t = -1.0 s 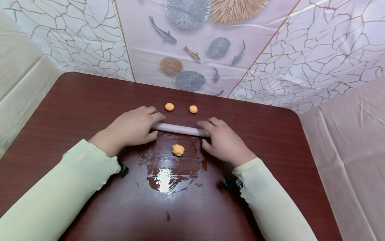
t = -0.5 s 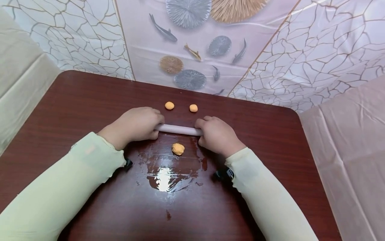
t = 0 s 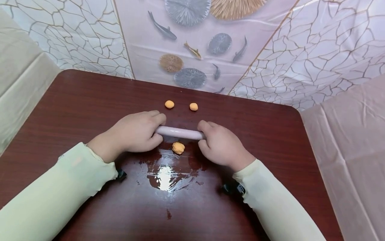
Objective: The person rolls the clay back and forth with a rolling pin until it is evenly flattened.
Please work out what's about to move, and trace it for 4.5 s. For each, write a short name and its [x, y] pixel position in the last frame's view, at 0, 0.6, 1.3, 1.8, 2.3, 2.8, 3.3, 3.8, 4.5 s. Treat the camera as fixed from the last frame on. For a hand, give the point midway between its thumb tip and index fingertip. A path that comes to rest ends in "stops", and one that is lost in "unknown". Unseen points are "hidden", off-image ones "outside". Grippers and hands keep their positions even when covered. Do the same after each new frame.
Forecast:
pale pink rolling pin: [180, 133] [178, 143] [177, 145] [175, 147] [176, 146] [176, 143] [176, 140] [176, 137] [178, 137]
left hand: [162, 132] [168, 137] [168, 136] [170, 128] [174, 119] [175, 113] [176, 109] [176, 104] [183, 109]
right hand: [206, 136] [198, 142] [197, 142] [192, 137] [192, 126] [192, 120] [194, 115] [195, 110] [196, 108]

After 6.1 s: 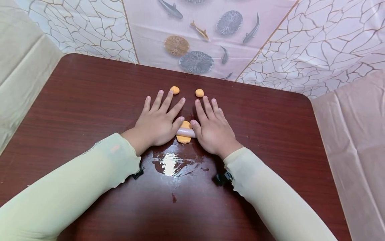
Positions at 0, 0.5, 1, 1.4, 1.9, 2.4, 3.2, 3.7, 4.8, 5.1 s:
pale pink rolling pin: [185, 132] [185, 136] [184, 138] [184, 140] [184, 141] [184, 143] [184, 146] [184, 148] [184, 139] [184, 137]
left hand: [188, 108] [187, 120] [185, 134] unknown
right hand: [198, 111] [195, 123] [192, 140] [192, 146] unknown

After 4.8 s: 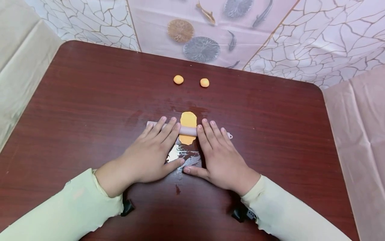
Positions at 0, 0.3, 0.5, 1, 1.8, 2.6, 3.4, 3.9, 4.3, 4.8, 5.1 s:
pale pink rolling pin: [188, 131] [188, 129] [188, 128] [189, 127] [187, 122] [189, 117] [188, 111] [188, 111] [188, 111] [189, 118] [189, 122]
left hand: [186, 142] [186, 135] [186, 131] unknown

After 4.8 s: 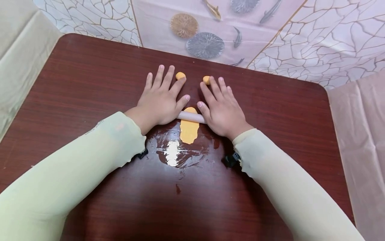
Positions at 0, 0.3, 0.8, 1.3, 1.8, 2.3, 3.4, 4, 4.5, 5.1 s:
pale pink rolling pin: [191, 117] [191, 121] [190, 128] [190, 133] [190, 139] [190, 142] [192, 121] [192, 111] [192, 111] [190, 125]
left hand: [191, 87] [193, 101] [192, 126] unknown
right hand: [204, 93] [202, 106] [198, 128] unknown

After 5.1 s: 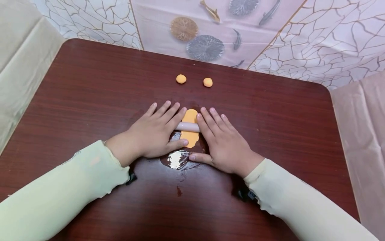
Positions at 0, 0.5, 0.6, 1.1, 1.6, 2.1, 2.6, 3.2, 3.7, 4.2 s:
pale pink rolling pin: [191, 127] [190, 137] [191, 139] [191, 142] [191, 130] [190, 117] [191, 108] [190, 102] stops
left hand: [191, 125] [186, 146] [186, 150] [185, 158] [189, 131] [190, 103] [189, 91] [190, 80] [180, 100] [180, 100]

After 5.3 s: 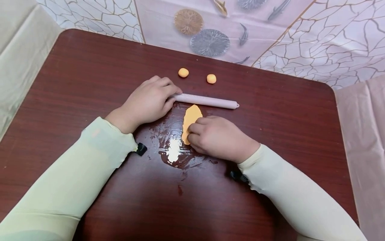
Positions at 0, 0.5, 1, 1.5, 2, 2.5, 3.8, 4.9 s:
right hand: [195, 140] [195, 139] [193, 140] [194, 137] [194, 138] [194, 134] [194, 135] [195, 129]

